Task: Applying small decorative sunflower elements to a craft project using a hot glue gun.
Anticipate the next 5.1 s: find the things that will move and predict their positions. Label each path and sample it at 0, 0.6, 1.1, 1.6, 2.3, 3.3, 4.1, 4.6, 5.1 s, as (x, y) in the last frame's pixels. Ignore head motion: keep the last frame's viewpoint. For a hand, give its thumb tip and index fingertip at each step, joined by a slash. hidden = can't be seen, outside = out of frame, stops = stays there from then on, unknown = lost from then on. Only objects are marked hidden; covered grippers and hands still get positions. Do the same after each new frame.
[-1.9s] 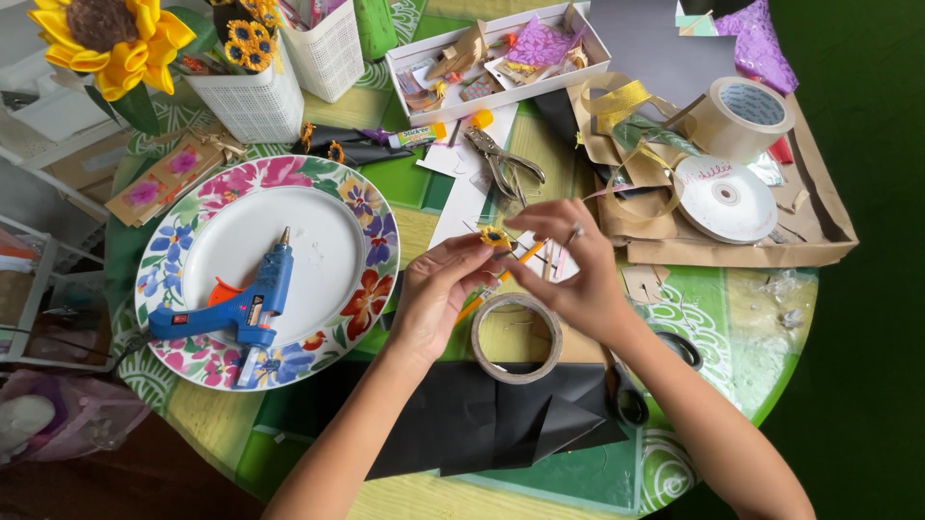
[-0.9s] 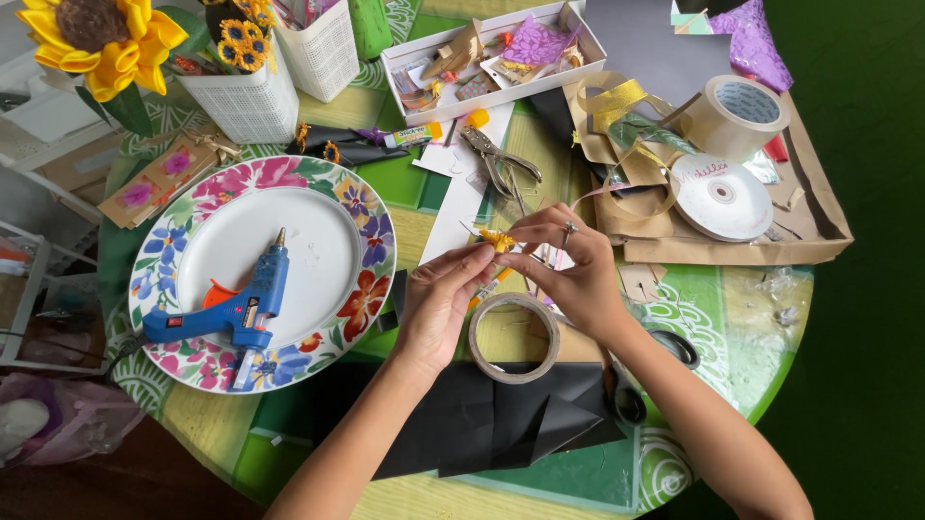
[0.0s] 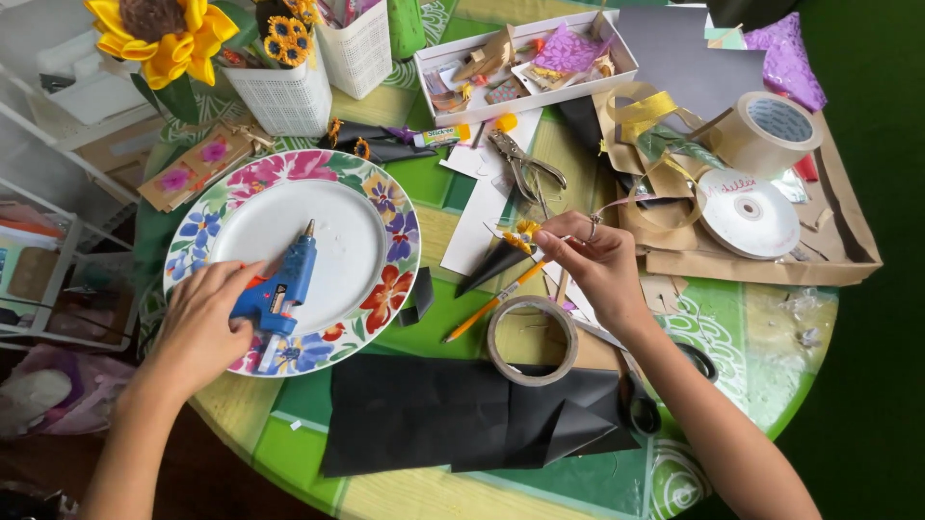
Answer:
blue hot glue gun: (272, 296) (205, 253) (200, 242) (215, 258) (254, 289) (250, 281) stops
small yellow sunflower: (528, 228) (532, 225) (531, 224) (531, 224) (531, 221) (525, 227) (569, 200) (566, 202) (552, 208)
left hand: (234, 322)/(260, 264) (262, 282)/(245, 282) (260, 265)/(245, 268) (243, 297)/(258, 274) (187, 333)/(185, 296) (188, 313)/(189, 282) (166, 344)/(159, 269) unknown
right hand: (538, 241)/(536, 245) (539, 236)/(539, 243) (538, 236)/(541, 245) (539, 235)/(539, 242) (541, 231)/(538, 235) (535, 237)/(535, 241) (575, 208)/(572, 211) (568, 207)/(570, 206) (554, 215)/(557, 215)

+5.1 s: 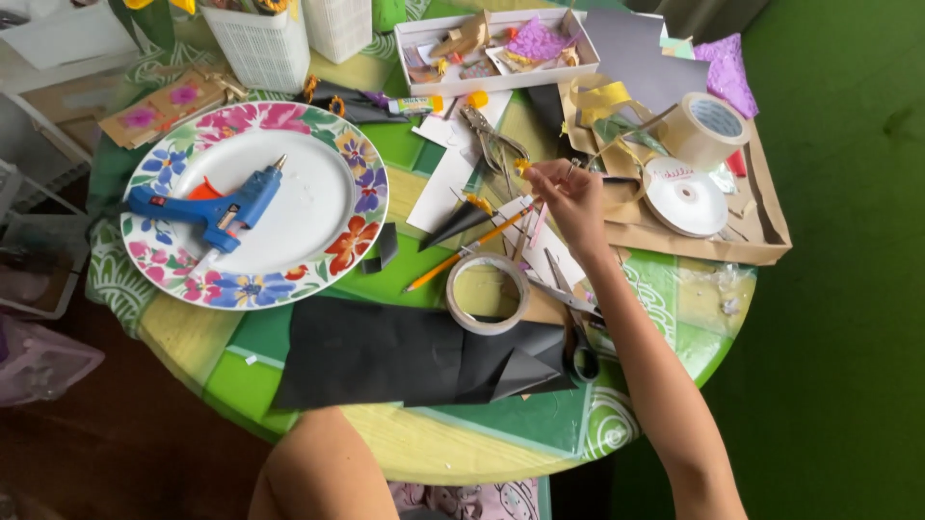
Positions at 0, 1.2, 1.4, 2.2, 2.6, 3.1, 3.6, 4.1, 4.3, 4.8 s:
small yellow sunflower: (522, 166) (515, 170) (517, 167) (520, 166) (517, 167) (516, 168) (497, 176) (487, 192) stops
left hand: outside (471, 395)/(455, 437) (354, 332)/(334, 377) (178, 249)/(190, 202) (174, 250)/(163, 199) (174, 251)/(167, 202) (422, 219)/(426, 181) (483, 196)/(485, 181) (489, 200)/(486, 194) (488, 196)/(487, 191)
right hand: (524, 171)/(526, 174) (524, 178)/(519, 174) (524, 174)/(521, 170) (526, 172)/(521, 171) (526, 173)/(520, 172) (524, 174)/(518, 174) (508, 184)/(505, 181) (495, 199)/(492, 194) stops

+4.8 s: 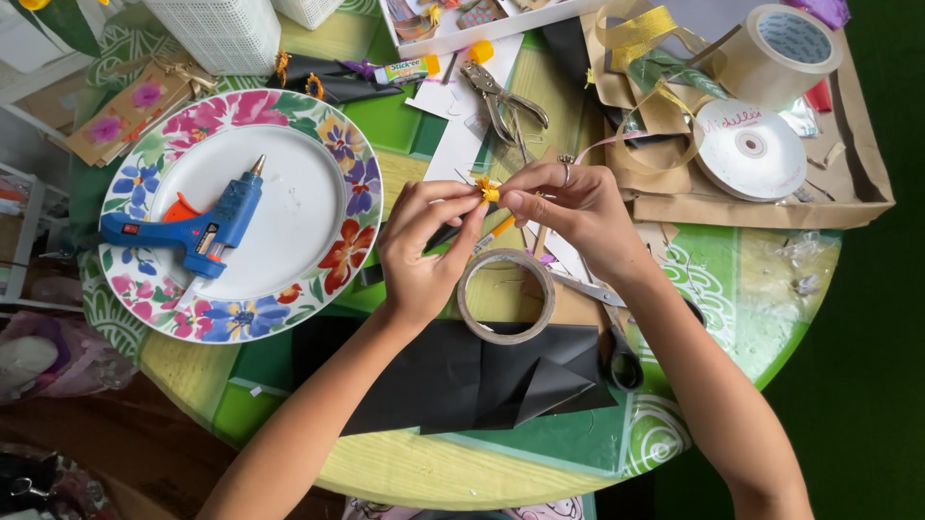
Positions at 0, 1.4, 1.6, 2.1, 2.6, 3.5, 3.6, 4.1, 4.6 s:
small yellow sunflower: (487, 191) (488, 199) (484, 194) (487, 199) (497, 207) (475, 187) (476, 188) (482, 190) (493, 203)
left hand: (488, 204)/(486, 199) (495, 216)/(492, 201) (488, 206)/(483, 199) (490, 213)/(486, 212) (499, 221)/(499, 217) (473, 197)/(470, 187) (473, 196)/(472, 187) (472, 201)/(478, 191) (486, 205)/(488, 197)

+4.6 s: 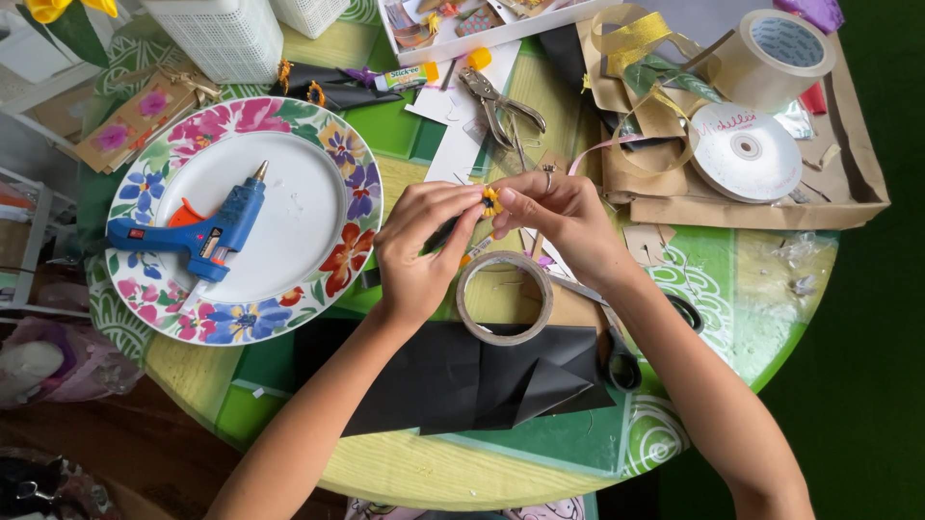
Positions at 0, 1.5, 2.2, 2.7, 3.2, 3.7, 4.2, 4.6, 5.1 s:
small yellow sunflower: (490, 202) (491, 198) (490, 196) (480, 196) (532, 161) (520, 196) hidden hidden hidden
black paper cone sunflower bouquet: (442, 233) (442, 233) (442, 233) (463, 220) (475, 212) (470, 199) stops
left hand: (484, 205)/(485, 196) (487, 203)/(483, 191) (460, 185)/(468, 183) (487, 210)/(479, 196) (487, 223)/(457, 203) (485, 218)/(447, 188) (494, 225)/(474, 181) (485, 218)/(468, 178) (469, 207)/(470, 176)
right hand: (501, 195)/(486, 196) (488, 220)/(485, 191) (499, 210)/(487, 181) (486, 203)/(484, 193) (536, 156)/(534, 156) (524, 192)/(520, 186) (547, 160)/(543, 155) (491, 216)/(487, 202) (491, 210)/(493, 202)

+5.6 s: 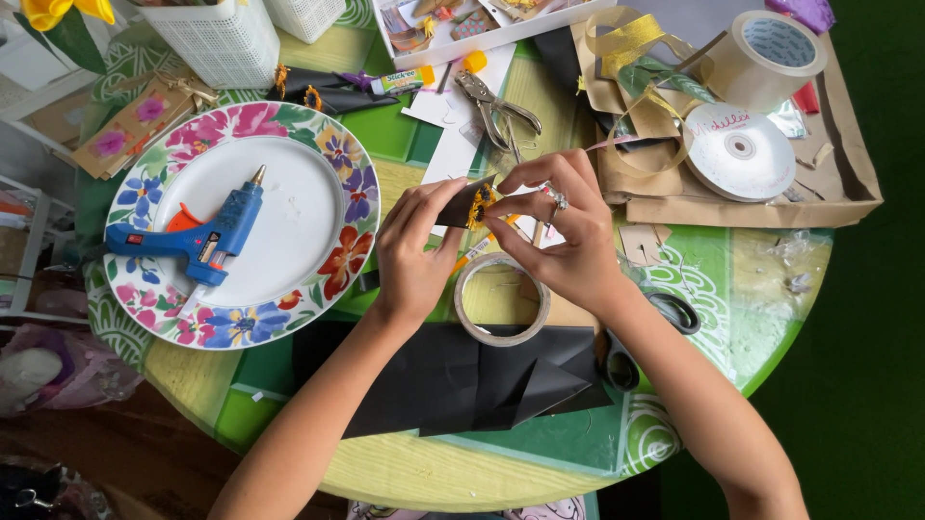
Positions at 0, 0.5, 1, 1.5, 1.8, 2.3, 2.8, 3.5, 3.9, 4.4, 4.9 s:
small yellow sunflower: hidden hidden hidden hidden hidden hidden hidden hidden (490, 214) (493, 207) (490, 195)
black paper cone sunflower bouquet: (467, 205) (470, 206) (468, 204) (463, 198) (463, 198) (463, 200) (463, 198) (468, 195) (430, 169) (435, 171) (466, 197)
left hand: (466, 202)/(469, 176) (467, 198)/(470, 179) (472, 211)/(470, 179) (497, 224)/(465, 191) (495, 223)/(465, 192) (491, 224)/(463, 198) (494, 225)/(464, 205) (497, 224)/(479, 183) (458, 195)/(437, 160) (465, 200)/(443, 163) (491, 215)/(472, 195)
right hand: (487, 214)/(488, 212) (486, 213)/(484, 209) (518, 196)/(522, 201) (684, 92)/(707, 67) (532, 196)/(512, 185) (511, 215)/(459, 209) (495, 222)/(458, 212) (491, 215)/(486, 194) (531, 196)/(516, 184) (501, 210)/(499, 206) (507, 205)/(499, 211)

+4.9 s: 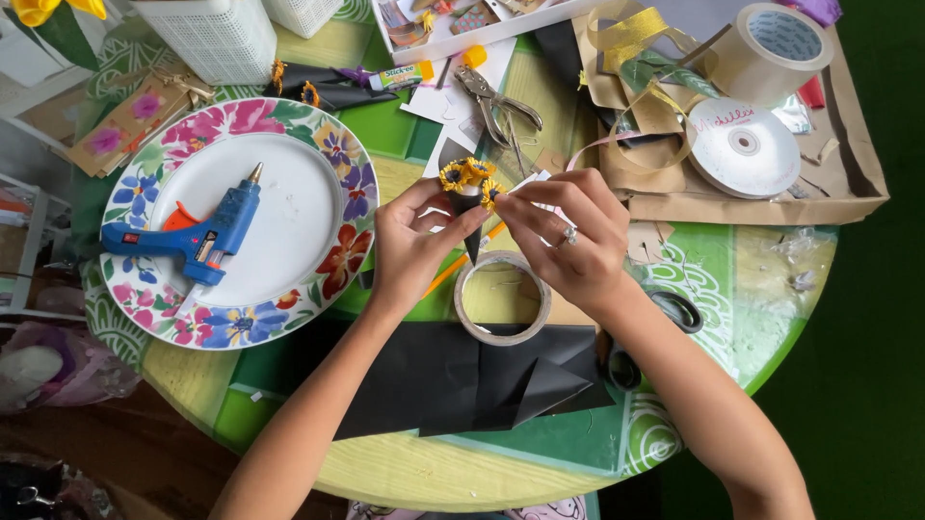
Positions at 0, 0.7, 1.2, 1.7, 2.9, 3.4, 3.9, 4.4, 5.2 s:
small yellow sunflower: (490, 192) (487, 187) (481, 189) (484, 194) (479, 199) (465, 200) stops
right hand: (508, 202)/(499, 208) (505, 194)/(500, 205) (504, 204)/(498, 211) (499, 208)/(495, 216) (494, 211)/(489, 217) (504, 217)/(470, 198) (477, 222)/(479, 204) (481, 213)/(484, 206) (526, 179)/(526, 175)

